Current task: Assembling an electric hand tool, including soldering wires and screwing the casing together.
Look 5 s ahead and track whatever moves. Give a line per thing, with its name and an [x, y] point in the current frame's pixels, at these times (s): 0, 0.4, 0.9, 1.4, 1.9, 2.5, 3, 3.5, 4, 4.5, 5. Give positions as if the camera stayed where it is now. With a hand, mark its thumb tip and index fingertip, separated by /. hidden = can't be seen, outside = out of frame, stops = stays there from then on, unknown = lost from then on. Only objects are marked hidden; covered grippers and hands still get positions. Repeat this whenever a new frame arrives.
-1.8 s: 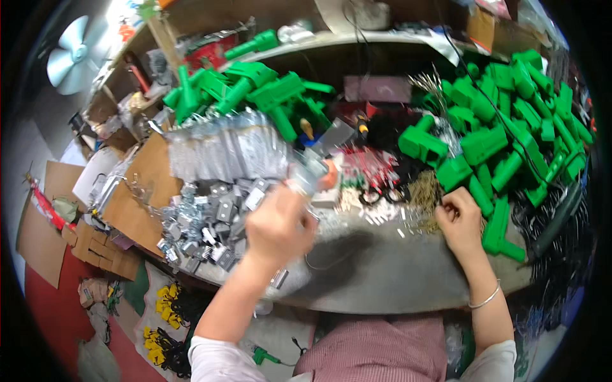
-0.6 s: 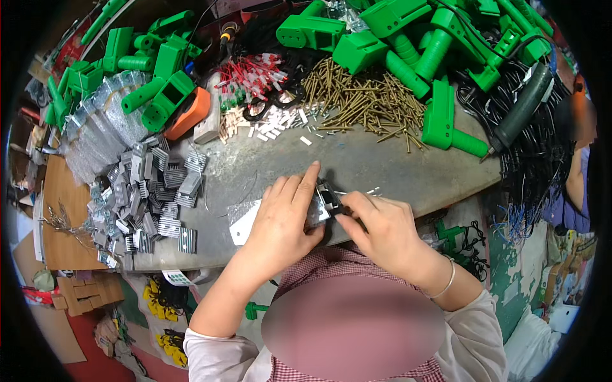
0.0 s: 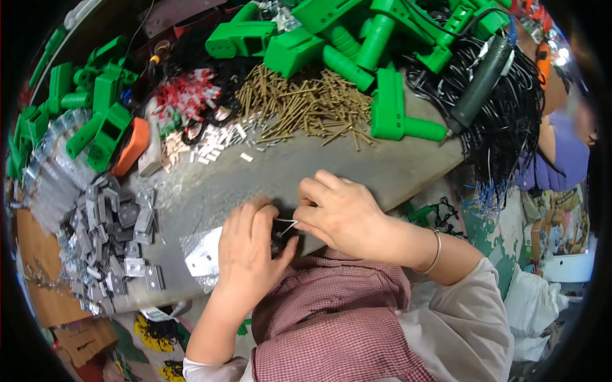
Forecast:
bubble-wrapped metal heating plate: [220, 250] [211, 251] [233, 256] [233, 256] [233, 256] [233, 256] [233, 256] [233, 256] [233, 256] [214, 250] [202, 249]
black ring gasket: [285, 229] [302, 227] [302, 227] [302, 227] [302, 227] [302, 227] [302, 227] [302, 227] [302, 227] [304, 222] [269, 234]
green plastic casing half: [393, 113] [391, 112] [291, 327] [184, 253] [196, 242] [209, 263] [196, 249] [223, 261] [251, 207] [339, 177] [285, 195]
long brass screw: hidden hidden hidden hidden [311, 137] [283, 206] [248, 198] [270, 194] [290, 191] [307, 188] [267, 217]
long brass screw: hidden hidden hidden hidden [320, 149] [287, 229] [259, 222] [243, 240] [297, 228] [320, 222] [280, 241]
left hand: [290, 241]/[277, 210] [281, 251]/[264, 195] [310, 331]/[273, 266] [176, 278]/[166, 239] [194, 270]/[198, 218] [265, 252]/[209, 208] [248, 249]/[191, 200] [261, 236]/[212, 207] [261, 234]/[240, 188] [301, 239]/[298, 196] [285, 256]/[257, 205]
right hand: [307, 226]/[312, 221] [416, 137]/[409, 112] [323, 286]/[296, 275] [366, 131]/[360, 117] [324, 143]/[321, 131] [288, 207]/[282, 182] [283, 211]/[269, 189] [254, 218]/[280, 185] [328, 171]/[283, 144] [385, 195]/[371, 161] [334, 214]/[326, 196]

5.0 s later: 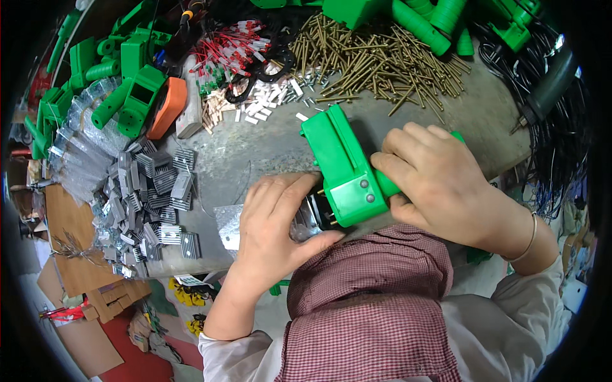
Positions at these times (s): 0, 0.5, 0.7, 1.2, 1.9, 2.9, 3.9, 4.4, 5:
bubble-wrapped metal heating plate: [244, 223] [247, 231] [251, 228] [239, 231] [248, 230] [245, 232] [238, 236] [257, 235] [268, 230]
black ring gasket: [322, 210] [324, 216] [331, 216] hidden hidden hidden [311, 221] [319, 213] [314, 217]
green plastic casing half: [352, 177] [345, 178] [348, 179] [353, 189] [360, 184] [344, 178] [326, 193] [335, 193] [335, 196]
dark electric screwdriver: [550, 88] [550, 88] [550, 88] [550, 88] [549, 139] [486, 129] [485, 134] [494, 151] [486, 164]
left hand: [336, 236]/[311, 177] [345, 245]/[315, 185] [352, 246]/[320, 175] [337, 240]/[357, 186] [350, 236]/[364, 164] [346, 237]/[354, 167] [334, 247]/[290, 168] [281, 216]/[290, 192] [268, 215]/[276, 188]
right hand: [398, 196]/[392, 174] [399, 197]/[380, 165] [399, 198]/[390, 174] [519, 99]/[545, 74] unknown

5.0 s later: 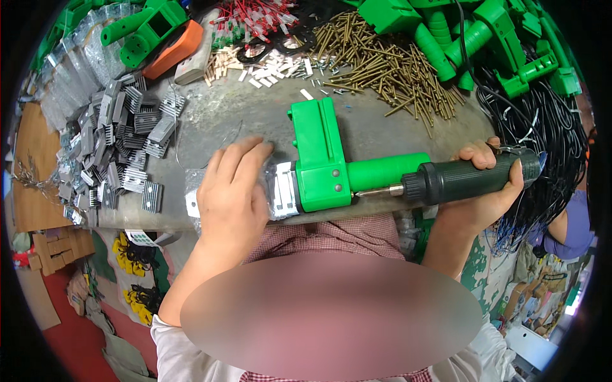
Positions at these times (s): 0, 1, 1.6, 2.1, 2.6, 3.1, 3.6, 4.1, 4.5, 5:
bubble-wrapped metal heating plate: [244, 193] [225, 199] [227, 204] [239, 188] [207, 196] [229, 187] stops
black ring gasket: [297, 187] [305, 192] [306, 191] [257, 179] [271, 177] [271, 177] [272, 177] [272, 177] [272, 177] hidden
green plastic casing half: [327, 167] [331, 163] [334, 171] [294, 185] [298, 181] [281, 189] stops
dark electric screwdriver: [464, 179] [463, 182] [526, 136] stops
indicator light with wires: hidden hidden hidden hidden [263, 26] [201, 135] [124, 163] [187, 159] [188, 142] [371, 145]
indicator light with wires: hidden hidden hidden hidden hidden hidden hidden [258, 21] [270, 117] [386, 127]
left hand: [247, 178]/[265, 151] [316, 224]/[303, 157] [290, 222]/[286, 161] [234, 168]/[235, 154] [279, 211]/[262, 147] [205, 137]/[218, 121] [118, 157]/[133, 147] [180, 158]/[190, 149] [183, 138]/[210, 142] [266, 183]/[243, 158]
right hand: [519, 165]/[495, 140] [521, 174]/[502, 155] [504, 153]/[532, 144] [352, 153]/[357, 144] [266, 25]/[281, 18] [220, 154]/[228, 137] [244, 48]/[249, 45] [258, 47]/[275, 42] [246, 193]/[257, 168] [328, 163]/[331, 156]

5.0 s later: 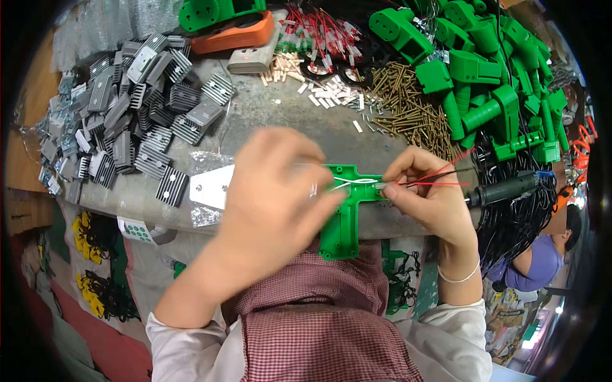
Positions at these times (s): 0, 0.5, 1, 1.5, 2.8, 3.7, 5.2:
bubble-wrapped metal heating plate: [228, 189] [240, 191] [237, 198] [236, 193] [237, 191] [219, 199] [226, 194]
green plastic casing half: [344, 202] [342, 203] [338, 217] [343, 202] [346, 202] [348, 204] [331, 213]
indicator light with wires: [416, 183] [391, 186] [351, 190] [358, 174] [358, 173] [325, 269] [325, 181]
indicator light with wires: [430, 173] [407, 179] [368, 190] [405, 175] [370, 188] [320, 289] [357, 186]
left hand: [333, 200]/[317, 172] [332, 207]/[330, 173] [334, 222]/[329, 172] [332, 211]/[328, 162] [330, 214]/[330, 165] [337, 207]/[368, 162] [334, 141]/[334, 144]
right hand: [379, 191]/[381, 186] [366, 194]/[370, 185] [350, 194]/[353, 181] [380, 181]/[370, 178] [435, 146]/[435, 143] [367, 212]/[377, 199] [339, 196]/[348, 185]

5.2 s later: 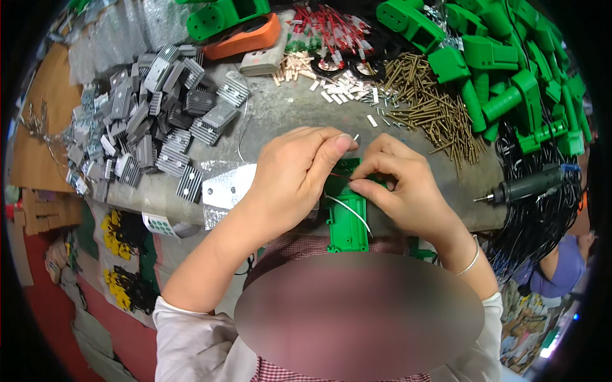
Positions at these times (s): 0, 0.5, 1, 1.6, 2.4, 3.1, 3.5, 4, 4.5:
indicator light with wires: [339, 176] [340, 175] [358, 172] [379, 168] [356, 167] [368, 167] stops
indicator light with wires: [373, 181] [384, 172] [372, 208] stops
left hand: [344, 136]/[348, 139] [341, 142]/[345, 154] [356, 164]/[352, 161] [371, 173]/[366, 166] [349, 165]/[340, 164] [359, 169]/[356, 161] stops
right hand: [355, 192]/[364, 180] [364, 190]/[365, 179] [361, 181]/[358, 173] [394, 173]/[394, 168] [376, 156]/[374, 149] [385, 167]/[385, 159] [377, 169]/[370, 172] [380, 164]/[382, 159] [378, 159]/[386, 152]

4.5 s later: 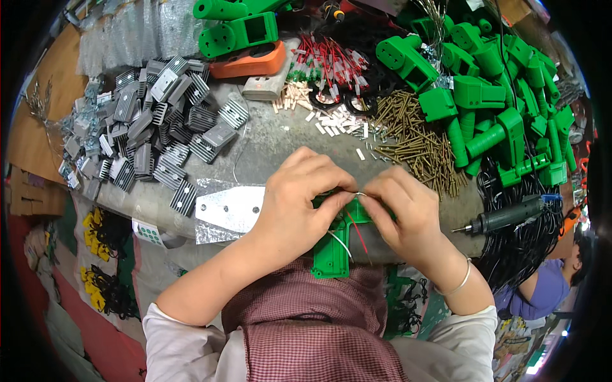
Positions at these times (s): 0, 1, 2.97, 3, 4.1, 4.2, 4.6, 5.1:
bubble-wrapped metal heating plate: [244, 211] [244, 211] [244, 211] [244, 211] [251, 208] [254, 206] [259, 195] [254, 207]
green plastic casing half: [337, 232] [337, 232] [337, 232] [337, 232] [337, 219] stops
indicator light with wires: [354, 195] [340, 179] [338, 181] [338, 181] [337, 184] [336, 187] [334, 183] [324, 178]
indicator light with wires: [357, 231] [350, 211] [357, 223] [358, 222] [344, 222] [344, 224] [341, 228] [332, 232]
grey finned metal block: [184, 198] [184, 198] [184, 198] [184, 198] [183, 189] [185, 187] [287, 228] [314, 266]
left hand: [342, 197]/[344, 189] [336, 199]/[336, 191] [340, 235]/[350, 226] [341, 235]/[352, 225] [185, 200]/[176, 184] [185, 197]/[177, 170] [281, 244]/[267, 197] [281, 271]/[313, 253]
right hand: [363, 192]/[371, 185] [424, 180]/[423, 185] [360, 235]/[365, 232] [361, 236]/[368, 230] [377, 221]/[382, 199] [377, 223]/[383, 201] [374, 228]/[381, 201] [368, 226]/[379, 201]

